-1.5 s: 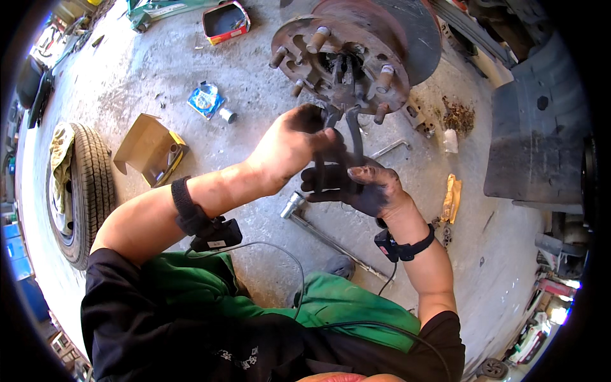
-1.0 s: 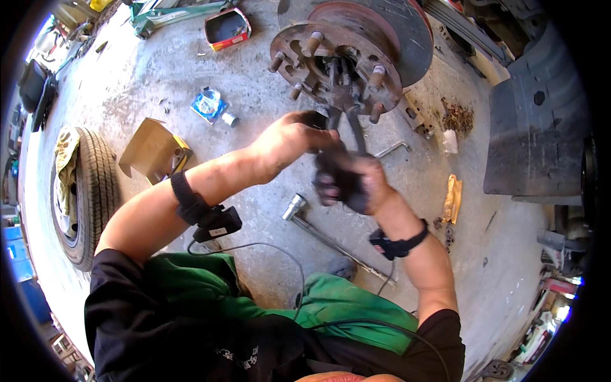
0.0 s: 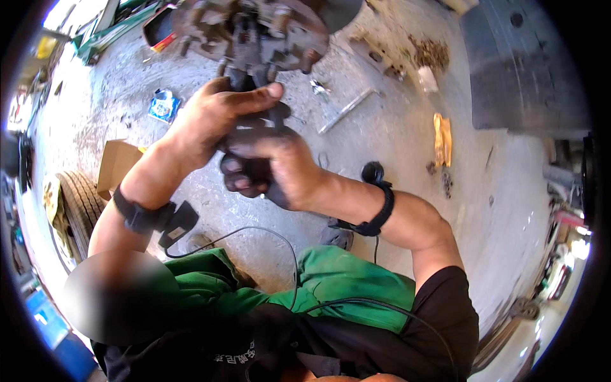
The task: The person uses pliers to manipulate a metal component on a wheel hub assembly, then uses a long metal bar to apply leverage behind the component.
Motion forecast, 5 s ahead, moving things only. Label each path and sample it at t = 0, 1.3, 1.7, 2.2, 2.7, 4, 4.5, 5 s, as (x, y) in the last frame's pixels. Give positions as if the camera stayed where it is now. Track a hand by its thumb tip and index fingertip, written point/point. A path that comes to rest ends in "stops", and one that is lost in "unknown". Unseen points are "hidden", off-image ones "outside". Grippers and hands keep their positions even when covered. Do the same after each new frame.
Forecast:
black-handled pliers: (250, 84) (275, 78) (275, 76) (281, 79) (282, 71) (278, 78) (294, 75) (298, 84)
left hand: (274, 90)/(272, 100) (285, 76)/(282, 104) (311, 103)/(270, 110) (306, 96)/(285, 98) (311, 97)/(287, 108) (299, 85)/(285, 106) (315, 83)/(333, 100) (311, 82)/(328, 103)
right hand: (240, 138)/(236, 152) (294, 127)/(257, 117) (277, 133)/(259, 130) (286, 130)/(273, 111) (300, 129)/(271, 118) (295, 144)/(259, 133) (317, 142)/(285, 141) (303, 146)/(280, 143)

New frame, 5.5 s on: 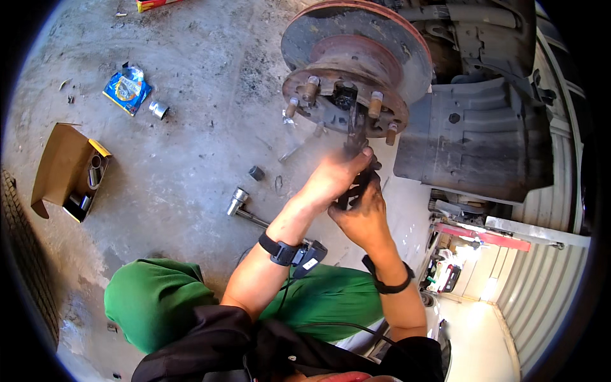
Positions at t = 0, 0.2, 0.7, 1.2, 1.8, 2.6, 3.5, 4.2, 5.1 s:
black-handled pliers: (355, 148) (357, 146) (360, 147) (367, 148) (369, 145) (363, 144) (333, 153) (311, 130) (290, 109)
left hand: (371, 149)/(372, 162) (372, 158)/(370, 163) (377, 180)/(376, 176) (375, 179)/(370, 175) (373, 176)/(379, 172) (371, 177)/(374, 175) (340, 144)/(339, 153) (311, 180)/(276, 152) (256, 176)/(247, 137)
right hand: (328, 206)/(348, 176) (333, 189)/(360, 160) (338, 197)/(349, 178) (342, 200)/(353, 177) (348, 205)/(358, 185) (340, 210)/(351, 188) (360, 162)/(328, 160) (320, 114)/(297, 118) (280, 138)/(292, 138)

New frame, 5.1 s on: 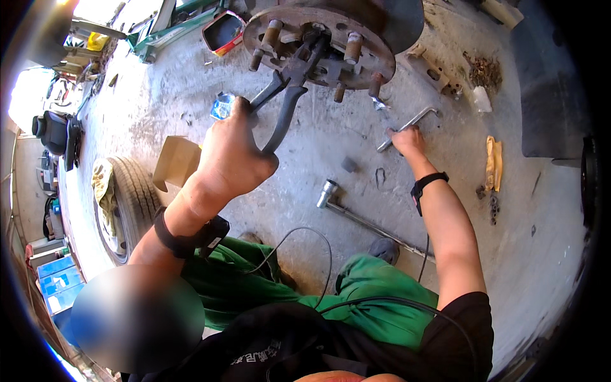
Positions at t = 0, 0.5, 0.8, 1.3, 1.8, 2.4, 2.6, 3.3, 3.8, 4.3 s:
black-handled pliers: (289, 84) (298, 83) (297, 83) (297, 82) (293, 81) (296, 123) (286, 121) (304, 130) (336, 98) (332, 94)
silver metal bar with bent tip: (408, 127) (396, 144) (349, 168) (331, 175) (347, 158) (333, 163) (333, 156) (384, 100) stops
left hand: (265, 150)/(250, 118) (262, 150)/(246, 122) (260, 149)/(246, 120) (262, 149)/(248, 122) (259, 148)/(244, 119) (264, 183)/(258, 160) (274, 190)/(291, 166) (303, 194)/(294, 136) (322, 129)/(313, 106) (319, 111)/(311, 98)
right hand: (389, 129)/(408, 128) (401, 160)/(398, 162) (366, 191)/(362, 195) (339, 200)/(343, 215) (345, 193)/(348, 211) (344, 192)/(349, 210) (345, 184)/(351, 195) (292, 167)/(283, 153) (344, 124)/(336, 111) (347, 119)/(327, 99)

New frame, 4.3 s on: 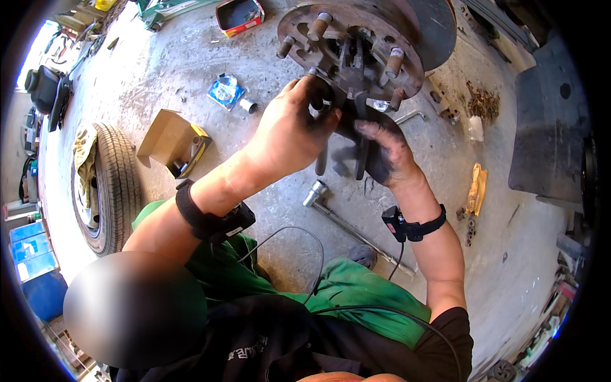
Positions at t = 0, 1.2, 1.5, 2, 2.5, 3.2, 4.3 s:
left hand: (333, 112)/(327, 97) (331, 107)/(325, 99) (346, 111)/(335, 112) (374, 133)/(353, 123) (375, 127)/(354, 126) (358, 117)/(343, 116) (346, 94)/(322, 101)
right hand: (362, 125)/(343, 101) (350, 141)/(323, 123) (375, 149)/(332, 134) (345, 156)/(330, 145) (343, 149)/(333, 130) (355, 154)/(328, 124) (365, 140)/(333, 115)

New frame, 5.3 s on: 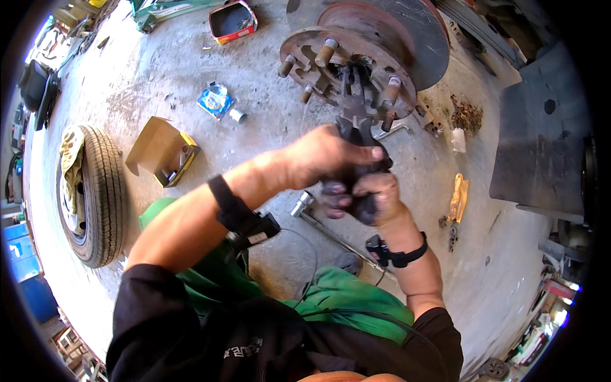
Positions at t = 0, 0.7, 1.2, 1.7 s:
left hand: (381, 154)/(370, 160) (377, 146)/(355, 154) (377, 130)/(353, 152) (372, 139)/(348, 138)
right hand: (362, 192)/(332, 174) (362, 186)/(326, 159) (368, 175)/(335, 147) (343, 164)/(333, 146)

